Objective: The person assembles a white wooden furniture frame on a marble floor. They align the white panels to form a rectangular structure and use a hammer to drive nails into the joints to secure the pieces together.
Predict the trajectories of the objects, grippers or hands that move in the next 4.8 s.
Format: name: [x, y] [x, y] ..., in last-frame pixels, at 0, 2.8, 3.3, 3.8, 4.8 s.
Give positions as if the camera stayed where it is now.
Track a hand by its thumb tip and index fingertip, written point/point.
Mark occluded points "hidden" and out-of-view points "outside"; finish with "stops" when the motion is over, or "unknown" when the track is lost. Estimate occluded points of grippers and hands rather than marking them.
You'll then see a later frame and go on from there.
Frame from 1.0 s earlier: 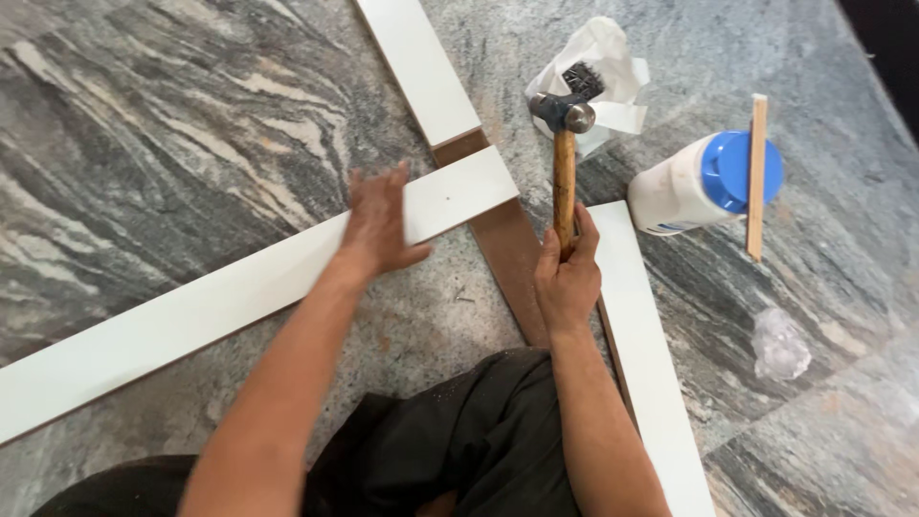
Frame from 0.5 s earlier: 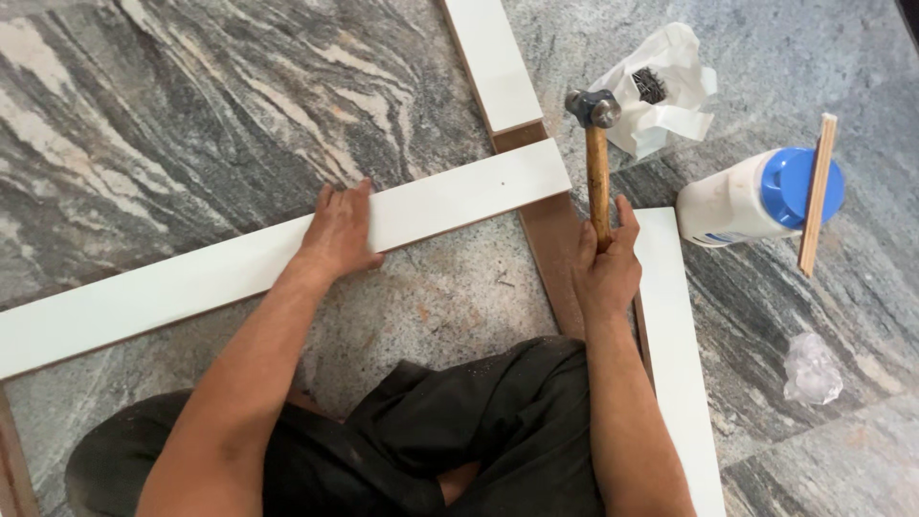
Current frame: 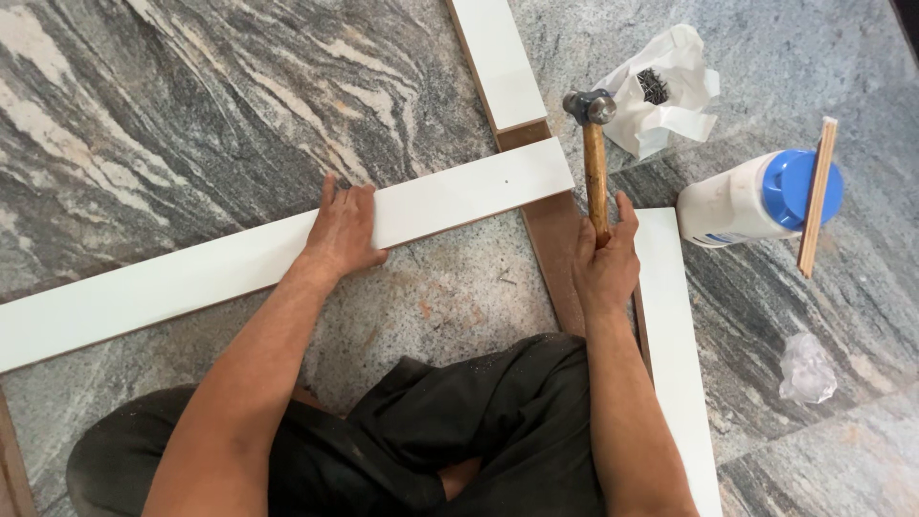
ball-peen hammer with wooden handle: [596, 175] [568, 246] [605, 234] [626, 205] [650, 218]
small metal nail: [501, 274] hidden hidden [511, 244] [402, 186]
left hand: [384, 259]/[366, 187] [562, 268]/[533, 223] [446, 280]/[426, 255] [502, 248]/[503, 244] [423, 180]/[420, 178]
right hand: [584, 225]/[624, 197] [584, 258]/[595, 250] [612, 256]/[626, 241] [629, 240]/[650, 239] [638, 244]/[662, 249]

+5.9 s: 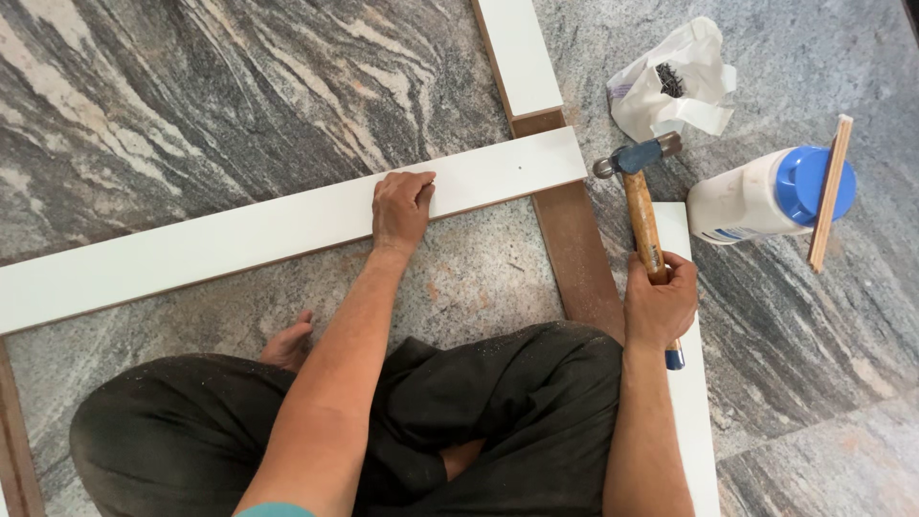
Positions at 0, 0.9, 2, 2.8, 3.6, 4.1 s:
ball-peen hammer with wooden handle: [645, 230] [636, 225] [471, 203] [467, 212] [437, 221] [433, 207]
small metal nail: [421, 195] [403, 197] [402, 189] [381, 201] [385, 203] [382, 193]
left hand: [433, 186]/[433, 179] [419, 186]/[416, 180] [414, 188]/[403, 156] [394, 198]/[380, 170] [394, 202]/[378, 170] [392, 193]/[375, 163]
right hand: [635, 256]/[658, 262] [630, 253]/[655, 255] [484, 234]/[489, 197] [480, 239]/[486, 205] [452, 246]/[445, 211] [451, 236]/[445, 199]

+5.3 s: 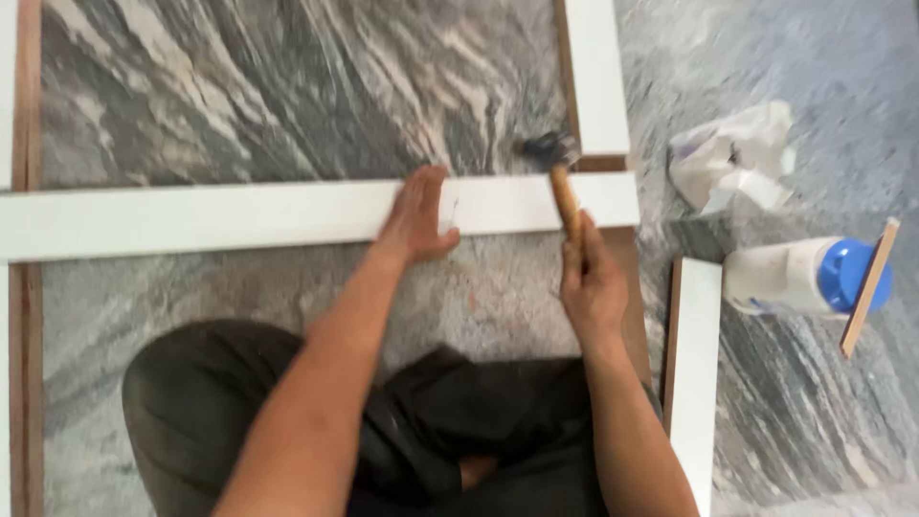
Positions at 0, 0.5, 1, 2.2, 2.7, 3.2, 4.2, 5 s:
ball-peen hammer with wooden handle: [569, 213] [580, 205] [559, 208] [513, 231] [533, 210] [527, 203] [624, 196] [549, 179]
left hand: [451, 219]/[434, 159] [436, 237]/[434, 175] [438, 238]/[439, 179] [437, 241]/[438, 183] [434, 225]/[435, 164] [435, 222]/[431, 164] [438, 233]/[430, 165] [437, 214]/[428, 146]
right hand: [564, 244]/[583, 211] [573, 237]/[594, 206] [561, 241]/[577, 210] [529, 268]/[529, 230] [551, 241]/[545, 199] [541, 240]/[536, 203] [583, 240]/[620, 210] [554, 215]/[560, 188]

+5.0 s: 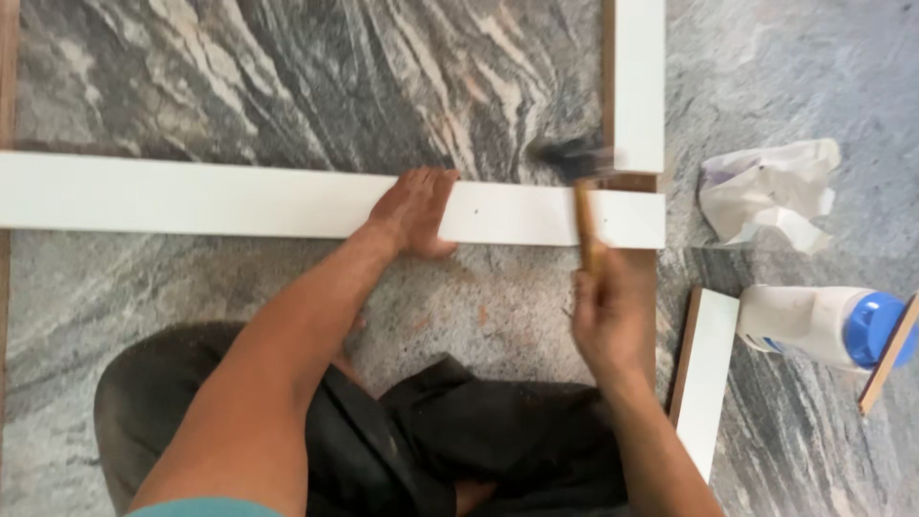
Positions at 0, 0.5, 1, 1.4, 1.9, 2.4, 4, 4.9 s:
ball-peen hammer with wooden handle: [587, 230] [553, 241] [578, 284] outside outside outside outside outside
left hand: [453, 239]/[453, 165] [458, 232]/[457, 161] [462, 248]/[460, 186] [487, 258]/[485, 179] [523, 225]/[499, 172] [482, 218]/[460, 187] [518, 269]/[537, 213] [363, 248]/[373, 182]
right hand: [588, 270]/[599, 242] [559, 289]/[571, 259] [584, 314]/[595, 289] outside outside outside outside outside

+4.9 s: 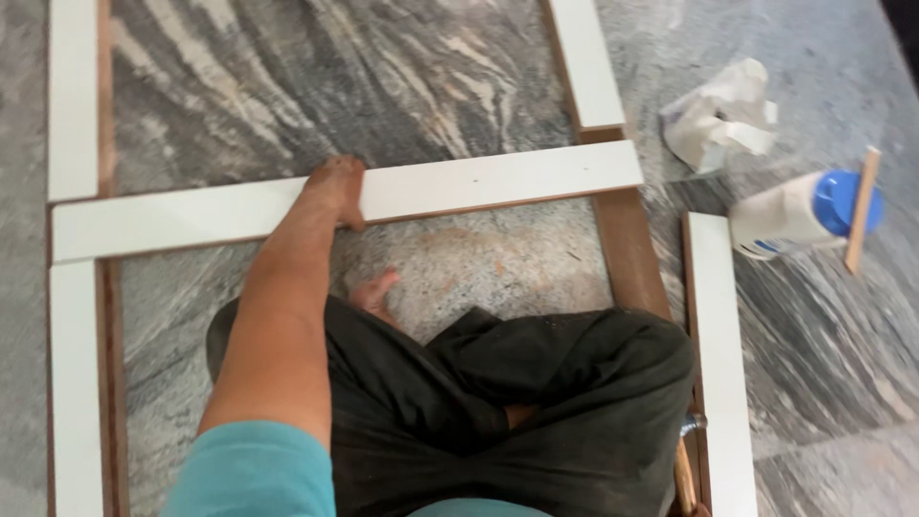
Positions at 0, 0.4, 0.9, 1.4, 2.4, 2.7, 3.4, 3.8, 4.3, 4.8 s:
ball-peen hammer with wooden handle: [685, 477] [675, 464] [691, 466] [706, 458] [706, 458] [706, 458] [698, 477] [785, 480] [675, 215] [502, 162]
small metal nail: [573, 256] [573, 256] [573, 256] [561, 268] [532, 297] [539, 317] [384, 250] [294, 211] [331, 216] [325, 223]
left hand: [356, 229]/[352, 177] [325, 243]/[311, 205] [342, 242]/[302, 206] [338, 257]/[303, 206] [515, 308]/[512, 306] [533, 328]/[515, 332] [395, 189]/[380, 162] [321, 206]/[322, 200] [347, 216]/[345, 215] [338, 218]/[335, 217]
right hand: [665, 481]/[687, 480] [675, 474]/[687, 469] [683, 500]/[714, 497] [701, 484]/[746, 480] [540, 303]/[541, 304] [541, 332]/[542, 329] [679, 481]/[703, 465] [710, 436]/[739, 436] [647, 257]/[652, 251] [498, 211]/[509, 191]

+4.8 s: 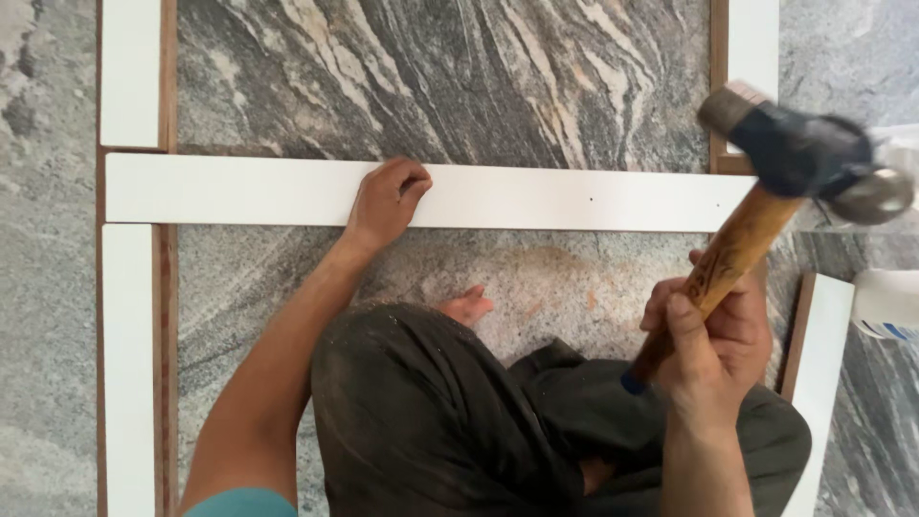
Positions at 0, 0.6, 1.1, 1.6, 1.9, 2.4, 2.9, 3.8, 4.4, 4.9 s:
ball-peen hammer with wooden handle: [732, 256] [567, 223] [495, 217] [480, 207] [476, 210] [498, 215] [566, 260] [531, 236] [513, 207] [513, 203]
left hand: [427, 183]/[424, 180] [430, 186]/[427, 174] [435, 188]/[430, 157] [430, 189]/[422, 148] [429, 188]/[421, 149] [427, 207]/[409, 147] [390, 223]/[360, 152] [388, 223]/[366, 153] [392, 221]/[369, 143] [383, 208]/[355, 126]
right hand: [680, 292]/[694, 261] [562, 278]/[584, 239] [516, 267]/[518, 222] [505, 257]/[504, 210] [505, 254]/[500, 207] [522, 268]/[530, 218] [573, 303]/[587, 258] [549, 280]/[558, 235] [528, 248]/[525, 204] [520, 231]/[512, 202]

